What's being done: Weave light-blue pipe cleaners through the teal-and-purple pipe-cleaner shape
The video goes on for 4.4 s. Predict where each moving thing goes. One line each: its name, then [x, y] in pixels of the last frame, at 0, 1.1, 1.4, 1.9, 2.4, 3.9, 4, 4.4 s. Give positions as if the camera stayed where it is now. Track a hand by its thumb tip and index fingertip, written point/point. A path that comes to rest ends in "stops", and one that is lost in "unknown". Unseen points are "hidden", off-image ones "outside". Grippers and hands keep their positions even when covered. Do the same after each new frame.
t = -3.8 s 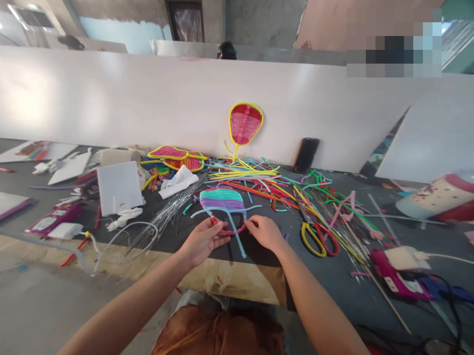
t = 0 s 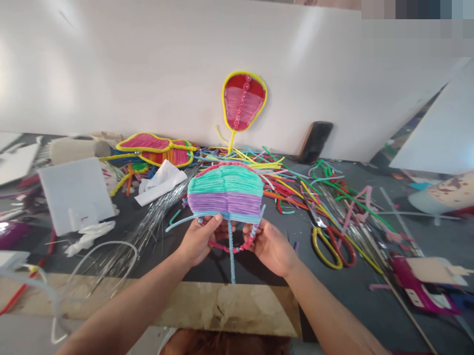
teal-and-purple pipe-cleaner shape: [227, 206] [243, 209] [242, 211] [241, 210] [240, 211] stops
left hand: [223, 216]/[226, 220] [213, 206]/[214, 210] [212, 207]/[214, 213] [210, 205]/[208, 209] [210, 206]/[208, 211] [208, 206]/[207, 210] [208, 206]/[207, 210] [207, 206]/[203, 206]
right hand: [265, 225]/[254, 227] [261, 220]/[257, 225] [261, 219]/[259, 222] [259, 220]/[257, 227] [257, 221]/[259, 226] [255, 224]/[254, 230] [255, 224]/[253, 230] [253, 227]/[250, 233]

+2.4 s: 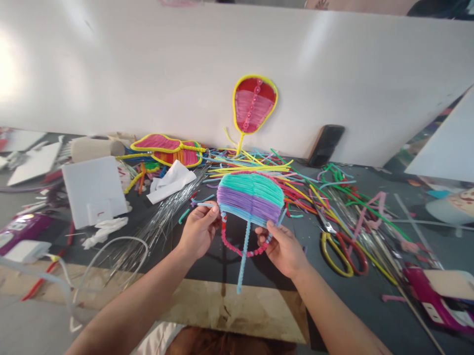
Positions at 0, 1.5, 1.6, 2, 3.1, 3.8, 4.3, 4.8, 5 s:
left hand: [221, 206]/[218, 210] [218, 206]/[216, 210] [218, 206]/[216, 210] [217, 206]/[213, 206] [224, 208]/[226, 202] [222, 207]/[223, 204] [222, 208]/[223, 207] stops
right hand: [266, 222]/[267, 228] [264, 226]/[262, 231] [264, 226]/[262, 231] [262, 229]/[258, 234] [264, 226]/[260, 232] [262, 228]/[258, 234] [264, 226]/[261, 230] stops

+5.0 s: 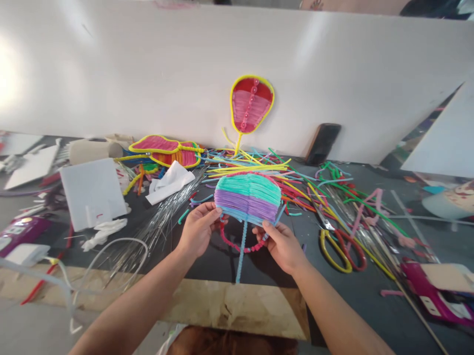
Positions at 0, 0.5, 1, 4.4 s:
teal-and-purple pipe-cleaner shape: [247, 210] [234, 206] [251, 217] [253, 235]
left hand: [223, 208]/[222, 208] [220, 206]/[218, 206] [237, 219]/[235, 218] unknown
right hand: [264, 221]/[261, 226] [280, 214]/[275, 219] [251, 232]/[247, 231] [297, 259]/[285, 249]

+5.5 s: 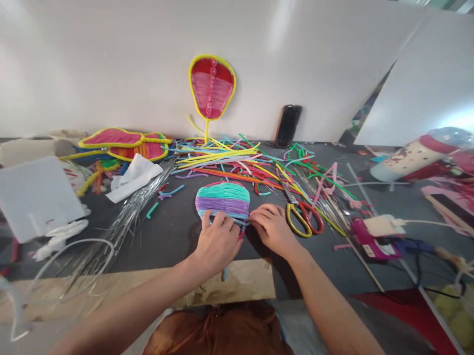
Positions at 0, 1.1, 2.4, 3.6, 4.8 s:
teal-and-purple pipe-cleaner shape: [223, 210] [217, 191] [216, 201] [209, 202] [211, 201]
left hand: [242, 238]/[234, 236] [205, 200]/[206, 208] [193, 200]/[195, 195] [205, 211]/[204, 203] [201, 209]/[200, 201]
right hand: [253, 221]/[247, 221] [226, 182]/[223, 184] [254, 188]/[256, 182] [225, 210]/[222, 213] [228, 209]/[225, 212]

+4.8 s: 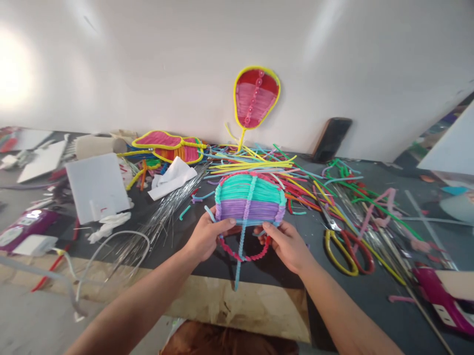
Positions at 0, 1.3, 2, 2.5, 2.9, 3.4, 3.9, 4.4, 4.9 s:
teal-and-purple pipe-cleaner shape: [247, 213] [243, 210] [244, 229] stops
left hand: [238, 221]/[235, 210] [240, 220]/[236, 212] [239, 244]/[241, 242] [241, 237]/[241, 241] [239, 237]/[241, 241] [241, 235]/[240, 243] [241, 235]/[238, 242] [239, 241]/[241, 240] [241, 241]/[243, 243]
right hand: [264, 224]/[259, 226] [264, 222]/[271, 207] [268, 239]/[271, 241] [254, 256]/[249, 255] stops

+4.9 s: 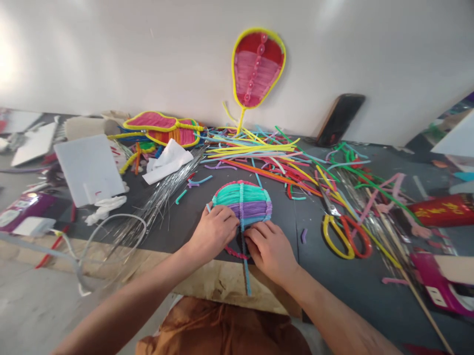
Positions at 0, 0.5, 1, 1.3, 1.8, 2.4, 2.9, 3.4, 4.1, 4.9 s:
teal-and-purple pipe-cleaner shape: [241, 212] [242, 212] [242, 212] [242, 212] [241, 215] [233, 204] [249, 195] [249, 187] [250, 187] [251, 190]
left hand: [236, 225]/[238, 227] [234, 223]/[240, 223] [232, 225]/[237, 227] [221, 220]/[228, 213] [206, 238]/[205, 222] [224, 219]/[225, 221] [214, 218]/[222, 209] [246, 210]/[248, 208] [251, 212]/[256, 204] [253, 215]/[257, 208]
right hand: [248, 238]/[244, 237] [248, 239]/[244, 237] [248, 240]/[244, 237] [257, 233]/[250, 230] [240, 240]/[247, 242] [246, 228]/[247, 236] [253, 220]/[251, 227] [248, 213]/[247, 220] [265, 207]/[254, 203] [264, 206]/[252, 205]

